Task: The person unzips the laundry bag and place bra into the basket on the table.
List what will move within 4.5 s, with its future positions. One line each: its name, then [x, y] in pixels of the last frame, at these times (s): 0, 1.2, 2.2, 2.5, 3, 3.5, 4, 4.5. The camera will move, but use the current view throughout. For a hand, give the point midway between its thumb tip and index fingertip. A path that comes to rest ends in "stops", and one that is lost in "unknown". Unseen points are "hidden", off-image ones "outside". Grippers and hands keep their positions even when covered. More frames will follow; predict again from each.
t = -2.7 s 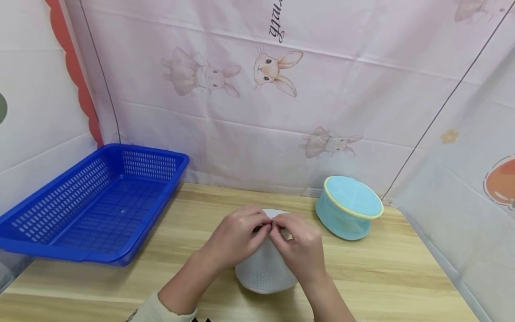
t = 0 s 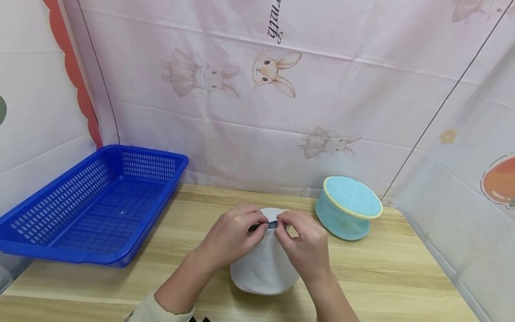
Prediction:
white mesh laundry bag: [264, 258] [263, 257] [260, 264] [259, 263] [258, 261] [258, 264] [264, 259] [277, 252]
left hand: [263, 225] [261, 221] [268, 226] [266, 225] [264, 223] [268, 225] [267, 226] [261, 250]

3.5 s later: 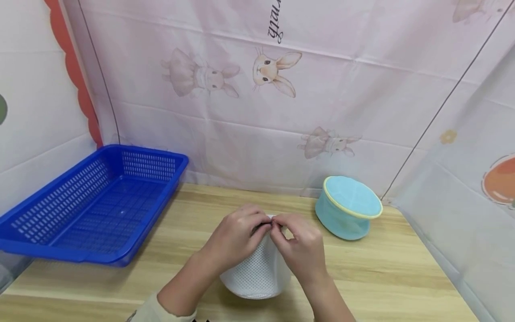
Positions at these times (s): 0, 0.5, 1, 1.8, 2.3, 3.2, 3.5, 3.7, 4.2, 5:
white mesh laundry bag: [258, 264] [264, 259] [277, 252] [280, 260] [280, 258] [289, 256] [290, 259] [287, 261] [283, 261] [281, 258]
black bra: hidden hidden hidden hidden [268, 245] [284, 258] [280, 258] [279, 267] [275, 274] [271, 240]
left hand: [268, 225] [268, 226] [261, 250] [277, 252] [254, 261] [280, 260] [278, 263] [271, 271] [264, 277] [267, 242]
right hand: [271, 223] [278, 216] [285, 219] [292, 224] [296, 230] [295, 242] [296, 242] [294, 244] [292, 245] [294, 249]

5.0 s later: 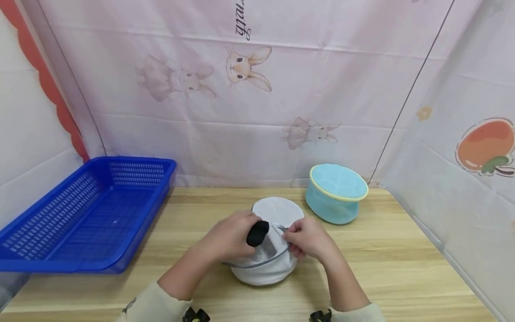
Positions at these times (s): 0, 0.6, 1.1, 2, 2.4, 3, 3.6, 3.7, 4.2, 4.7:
white mesh laundry bag: [269, 250] [258, 250] [258, 250] [244, 243] [222, 215] [203, 198] [198, 198] [197, 198] [198, 202] [198, 202]
black bra: [257, 233] [165, 197] [118, 237] [106, 246] stops
turquoise laundry bag with yellow zipper: [336, 193] [336, 193] [336, 193] [336, 193] [336, 193] [335, 195] [326, 202] [319, 206] [295, 223] [286, 226]
left hand: [254, 235] [168, 202] [117, 236] [197, 240] [232, 240] [205, 224] [206, 220] [212, 219] [262, 231] [256, 224]
right hand: [281, 240] [276, 233] [277, 235] [266, 244] [242, 224] [309, 189] [308, 206] [301, 211] [263, 233] [282, 234]

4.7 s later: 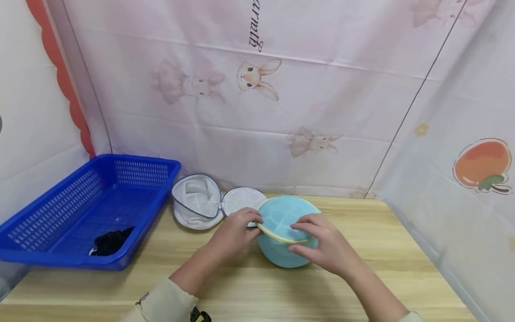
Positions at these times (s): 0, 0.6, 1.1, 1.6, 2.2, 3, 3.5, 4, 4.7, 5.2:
turquoise laundry bag with yellow zipper: [288, 231] [285, 234] [282, 237] [274, 243] [268, 244] [259, 243] [254, 246] stops
left hand: [259, 227] [260, 228] [267, 235] [247, 232] [245, 228] [250, 236] [264, 241] [265, 240] [265, 244] [266, 246]
right hand: [286, 238] [296, 233] [273, 239] [295, 235] [287, 238] [286, 235] [273, 239] [271, 250] [265, 243] [271, 239]

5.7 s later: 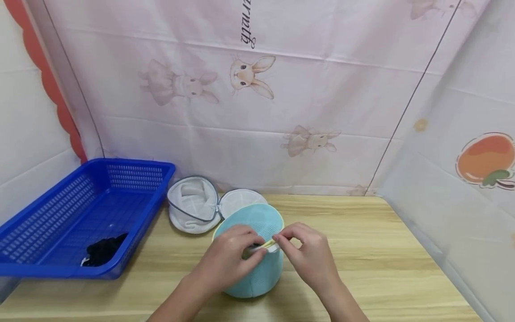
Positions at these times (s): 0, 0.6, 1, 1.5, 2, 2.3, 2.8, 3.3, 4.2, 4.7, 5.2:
turquoise laundry bag with yellow zipper: [250, 250] [250, 251] [250, 251] [260, 253] [264, 256] [264, 255] [263, 256] [262, 259] [259, 259] stops
right hand: [273, 239] [264, 248] [273, 240] [270, 243] [266, 245] [271, 243] [270, 244] [265, 246] [272, 242] [264, 246] [269, 245]

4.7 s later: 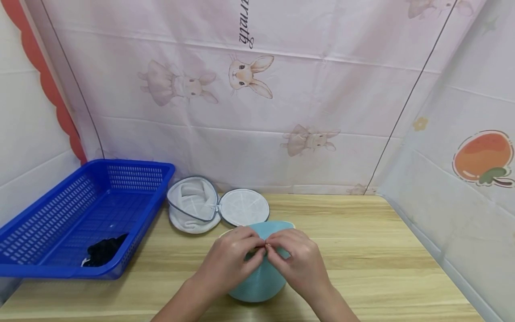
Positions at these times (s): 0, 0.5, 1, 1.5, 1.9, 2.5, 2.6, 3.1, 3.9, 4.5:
left hand: [262, 247] [258, 247] [252, 242] [262, 247] [260, 247] [256, 243] [257, 243] [263, 246] [257, 240] [263, 245]
right hand: [263, 245] [268, 244] [271, 242] [265, 246] [269, 245] [276, 239] [274, 240] [266, 245] [277, 237] [266, 244]

